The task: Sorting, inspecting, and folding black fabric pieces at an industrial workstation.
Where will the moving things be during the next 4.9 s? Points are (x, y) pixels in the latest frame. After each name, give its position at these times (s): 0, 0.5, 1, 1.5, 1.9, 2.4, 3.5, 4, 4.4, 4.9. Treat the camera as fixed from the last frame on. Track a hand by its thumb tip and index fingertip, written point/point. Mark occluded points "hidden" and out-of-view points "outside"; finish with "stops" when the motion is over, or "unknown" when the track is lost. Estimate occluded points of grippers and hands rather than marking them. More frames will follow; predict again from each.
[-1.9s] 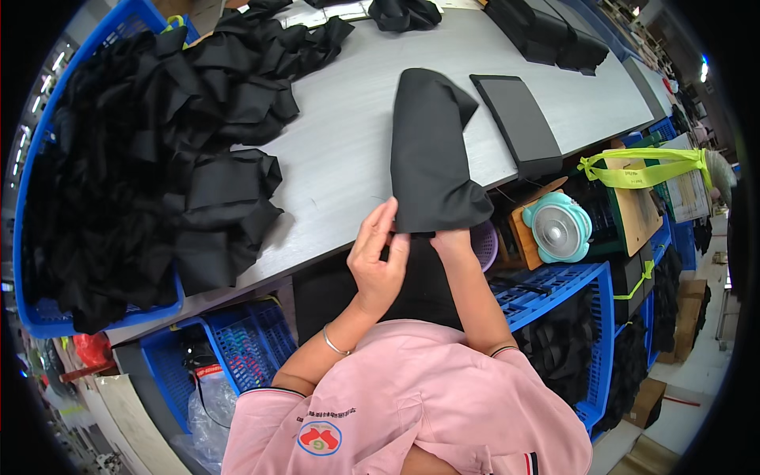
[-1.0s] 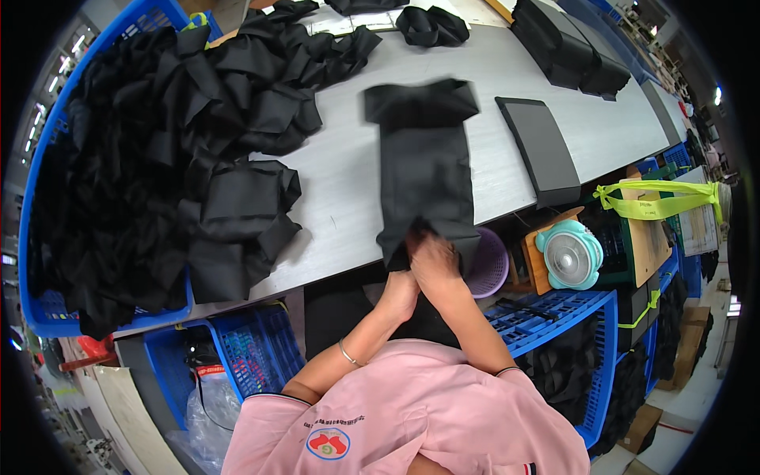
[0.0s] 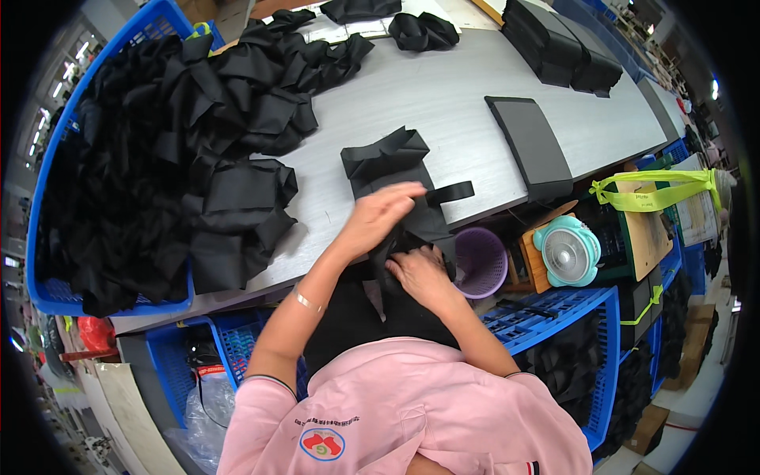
black fabric sleeve with loop: (398, 202) (405, 208) (418, 257) (418, 274) (404, 272) (436, 281) hidden hidden hidden hidden
black fabric sleeve with loop: (247, 195) (247, 195) (247, 195) (247, 195) (247, 195) (247, 195) (247, 195) (247, 195) (247, 195) (353, 181)
left hand: (409, 205)/(419, 192) (377, 187)/(347, 167) (380, 240)/(386, 221) (415, 275)/(413, 257) (388, 256)/(388, 243) (407, 276)/(419, 263) (387, 280)/(388, 266) (295, 257)/(295, 248) (286, 283)/(286, 275) (337, 248)/(321, 227)
right hand: (391, 264)/(397, 265) (394, 267)/(394, 259) (457, 252)/(454, 242) (442, 266)/(456, 256) (484, 286)/(475, 267) (458, 308)/(450, 290) (531, 453)/(536, 449) (505, 301)/(506, 293) (285, 230)/(262, 220) (399, 203)/(393, 206)

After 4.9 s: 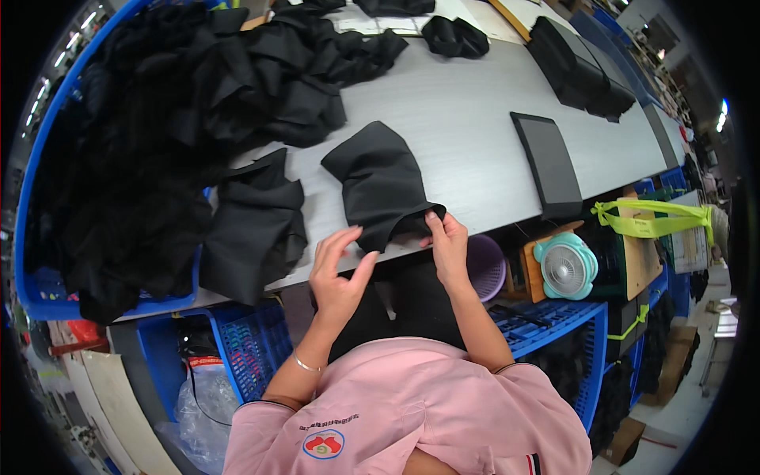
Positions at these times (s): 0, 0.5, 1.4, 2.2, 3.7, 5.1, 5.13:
black fabric sleeve with loop: (382, 184) (421, 188) (412, 209) (428, 242) (387, 283) (408, 212) (412, 202)
left hand: (367, 254)/(353, 232) (459, 263)/(468, 253) (384, 153)/(384, 157) (413, 212)/(415, 210) (421, 304)/(432, 274) (367, 242)/(372, 223) (373, 234)/(376, 217)
right hand: (428, 212)/(419, 214) (418, 262)/(415, 247) (412, 271)/(414, 270) (452, 227)/(445, 215) (456, 246)/(448, 249) (480, 220)/(473, 198) (483, 201)/(477, 180)

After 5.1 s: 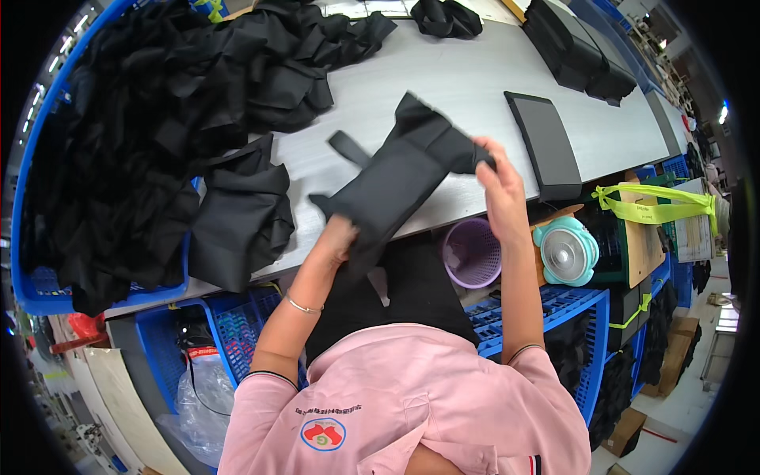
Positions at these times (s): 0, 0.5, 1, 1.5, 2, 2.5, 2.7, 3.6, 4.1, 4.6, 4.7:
black fabric sleeve with loop: (394, 180) (400, 154) (412, 159) (408, 157) (403, 141) (402, 140) (402, 140) (402, 140) (402, 140) (417, 125) (420, 128)
flat dark insert panel: (545, 141) (545, 141) (545, 141) (545, 141) (545, 141) (545, 141) (549, 137) (489, 247) (438, 255) (436, 245) (437, 232)
left hand: (357, 215)/(362, 198) (334, 171)/(326, 155) (410, 215)/(409, 203) (381, 189)/(374, 185) (371, 187)/(348, 165) (369, 212)/(339, 187) (390, 231)/(372, 207) (480, 251)/(496, 244) (430, 265)/(426, 242) (391, 190)/(410, 172) (397, 196)/(418, 181)
right hand: (470, 176)/(464, 155) (400, 201)/(404, 195) (409, 211)/(419, 207) (437, 194)/(444, 192) (447, 191)/(457, 166) (535, 159)/(549, 154) (541, 153)/(546, 155) (493, 290)/(492, 290) (455, 286)/(453, 265) (445, 247)/(444, 228) (441, 235)/(443, 218)

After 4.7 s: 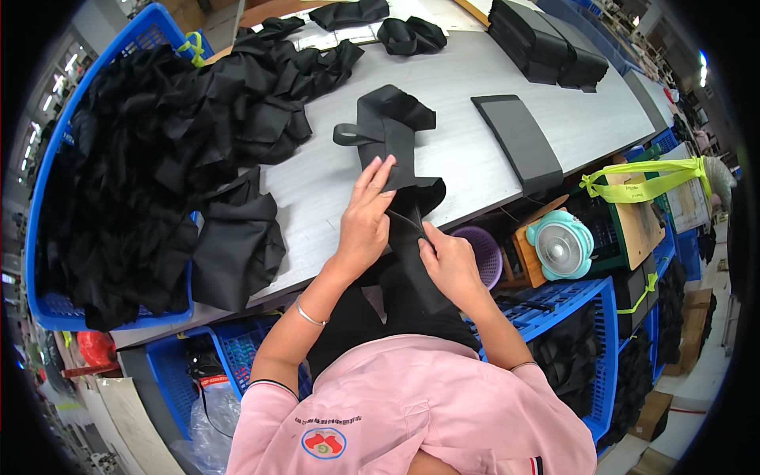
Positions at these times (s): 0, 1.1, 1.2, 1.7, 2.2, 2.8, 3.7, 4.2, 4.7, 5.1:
black fabric sleeve with loop: (389, 145) (427, 173) (427, 174) (412, 184) (409, 187) (407, 186) (417, 179) (416, 188) (410, 174) (406, 199)
flat dark insert panel: (412, 237) (435, 252) (438, 251) hidden hidden hidden hidden hidden hidden hidden
left hand: (377, 210)/(394, 194) (409, 245)/(410, 197) (411, 249)/(419, 201) (413, 260)/(417, 213) (405, 262)/(413, 214) (401, 254)/(414, 205) (405, 259)/(399, 213) (386, 253)/(397, 244) (409, 269)/(418, 263) (378, 267)/(382, 265)
right hand: (423, 243)/(424, 227) (446, 209)/(434, 190) (446, 215)/(435, 192) (442, 211)/(424, 201) (433, 209)/(418, 202) (432, 209)/(416, 195) (432, 200)/(418, 189) (409, 232)/(409, 219) (386, 247)/(385, 235) (385, 255)/(389, 248)

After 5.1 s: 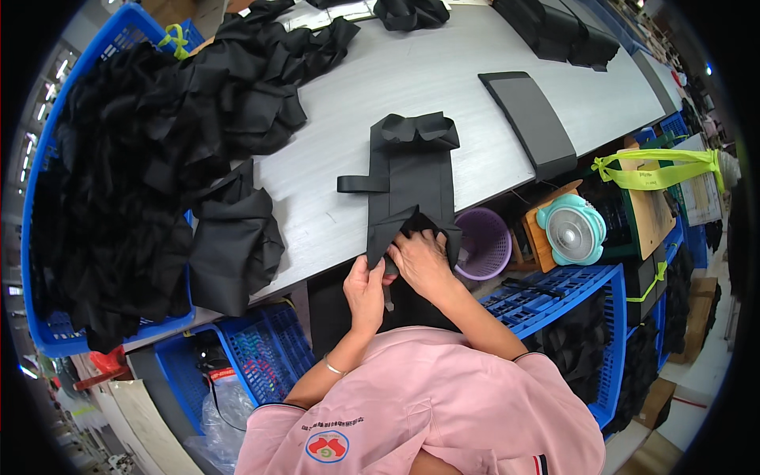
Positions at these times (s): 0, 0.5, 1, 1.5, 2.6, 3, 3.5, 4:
black fabric sleeve with loop: (411, 188) (397, 221) (401, 214) (390, 255) (406, 261) (553, 314) (596, 396) hidden
left hand: (382, 260)/(387, 257) (409, 212)/(412, 193) (373, 278)/(359, 260) (359, 268)/(356, 251) (361, 252)/(364, 231) (402, 274)/(397, 249) (395, 276)/(396, 262) (391, 299)/(403, 279)
right hand: (389, 247)/(394, 239) (386, 281)/(387, 267) (407, 292)/(407, 280) (459, 245)/(456, 236) (431, 266)/(441, 240) (557, 328)/(561, 322) (616, 413)/(612, 421) (299, 456)/(291, 449)

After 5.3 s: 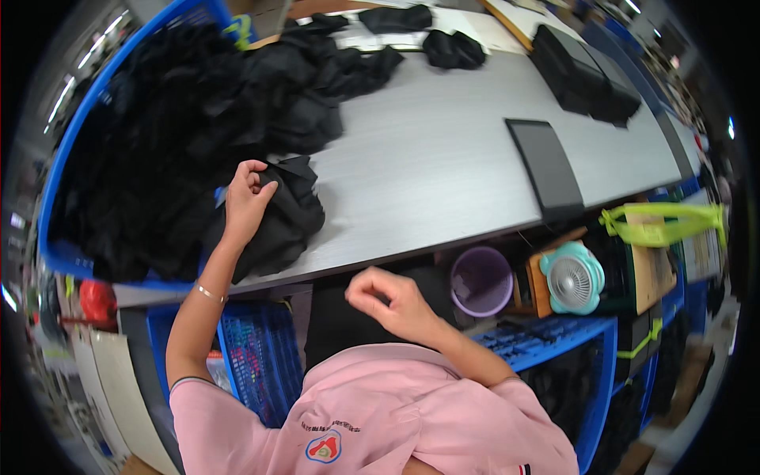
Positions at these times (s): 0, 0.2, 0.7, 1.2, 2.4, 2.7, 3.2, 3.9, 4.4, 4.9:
black fabric sleeve with loop: (271, 220) (349, 203) (437, 238) (430, 216) (395, 281) (433, 315) (345, 273) (394, 273) (375, 255) (411, 174)
left hand: (275, 188)/(264, 172) (350, 204)/(354, 169) (459, 317)/(480, 296) (398, 191)/(401, 193) (363, 202)/(377, 209) (422, 305)/(436, 302) (355, 188)/(361, 171) (383, 272)/(394, 257) (378, 258)/(386, 237) (384, 229)/(387, 220)
right hand: (355, 300)/(358, 299) (383, 243)/(383, 231) (418, 212)/(416, 203) (409, 223)/(407, 208) (430, 238)/(406, 245) (397, 255)/(400, 265) (418, 254)/(408, 255) (445, 193)/(431, 196) (423, 248)/(428, 231) (467, 158)/(467, 153)

